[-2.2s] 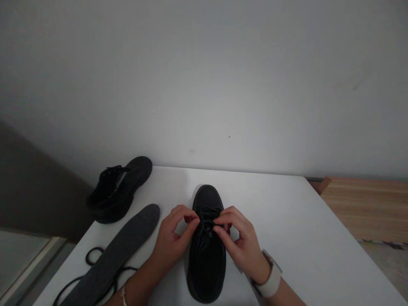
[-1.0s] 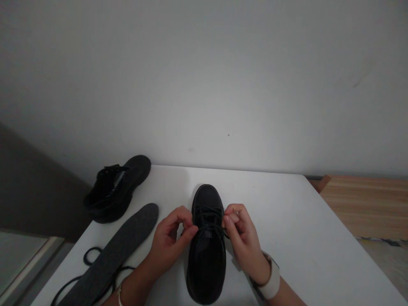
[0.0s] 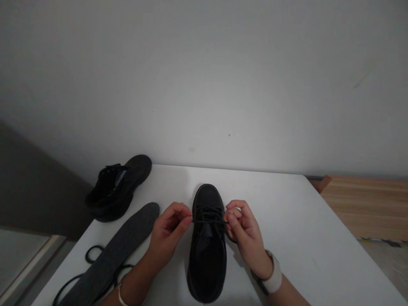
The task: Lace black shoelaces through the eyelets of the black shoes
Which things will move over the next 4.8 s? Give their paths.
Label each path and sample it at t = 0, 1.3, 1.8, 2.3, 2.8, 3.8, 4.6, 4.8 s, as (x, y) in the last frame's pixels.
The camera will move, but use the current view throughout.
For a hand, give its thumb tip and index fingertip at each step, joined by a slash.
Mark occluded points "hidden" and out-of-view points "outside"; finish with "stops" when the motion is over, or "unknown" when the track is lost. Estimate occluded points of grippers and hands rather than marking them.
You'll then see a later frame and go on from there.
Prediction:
left hand: (191, 216)/(190, 219) (197, 216)/(197, 220) (197, 216)/(197, 220) (195, 216)/(197, 219) (191, 218)/(196, 213) (180, 208)/(182, 211) (193, 209)/(190, 215) (196, 214)/(197, 212)
right hand: (228, 213)/(227, 210) (228, 208)/(222, 218) (245, 207)/(229, 232) (217, 219)/(220, 219) (222, 216)/(223, 221) (239, 205)/(240, 205) (228, 211)/(225, 212) (221, 213)/(220, 214)

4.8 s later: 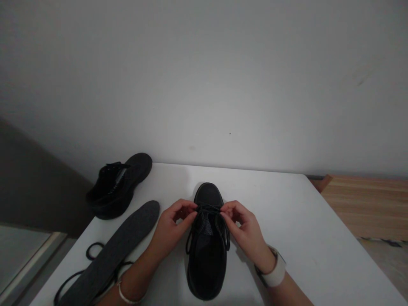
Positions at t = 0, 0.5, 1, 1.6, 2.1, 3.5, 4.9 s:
black shoelace: (208, 211) (209, 210) (210, 210) (208, 208) (209, 206) (209, 231) (265, 212)
left hand: (196, 213)/(197, 210) (196, 211)/(198, 213) (193, 212)/(196, 215) (176, 203)/(171, 202) (172, 200)/(168, 199) (168, 215)/(193, 226) (199, 222)/(208, 218)
right hand: (221, 211)/(220, 213) (222, 211)/(221, 215) (224, 212)/(223, 214) (235, 207)/(236, 206) (245, 200)/(237, 201) (250, 217)/(227, 231) (324, 199)/(319, 200)

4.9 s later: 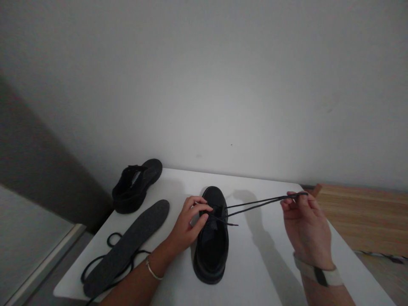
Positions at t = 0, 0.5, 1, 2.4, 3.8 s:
black shoelace: (258, 203) (298, 211) (362, 223) (273, 270) (165, 234)
left hand: (206, 214)/(213, 212) (207, 214)/(212, 212) (200, 216)/(203, 201) (192, 282)/(214, 281) (163, 226)/(166, 221)

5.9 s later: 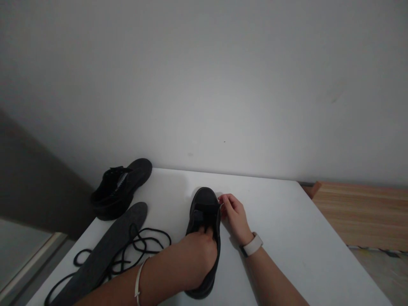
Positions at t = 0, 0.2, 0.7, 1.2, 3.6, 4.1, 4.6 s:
black shoe: (203, 237) (203, 238) (205, 238) (204, 239) (194, 251) (193, 252) (196, 254)
left hand: (206, 255)/(211, 252) (207, 254)/(209, 247) (206, 230)/(211, 229) (203, 232)/(210, 233) unknown
right hand: (223, 195)/(218, 201) (221, 197)/(217, 202) (219, 197)/(217, 202) (218, 198)/(217, 202) (207, 206)/(203, 195) stops

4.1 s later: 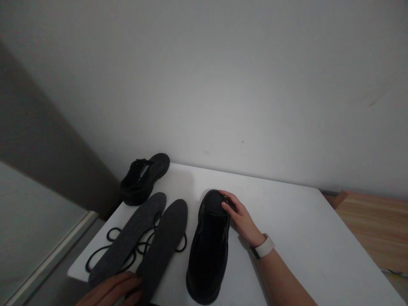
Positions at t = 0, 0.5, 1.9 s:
black shoe: (209, 244) (213, 246) (177, 183)
right hand: (223, 203)/(219, 192) (223, 203)/(219, 193) (229, 199)/(229, 192)

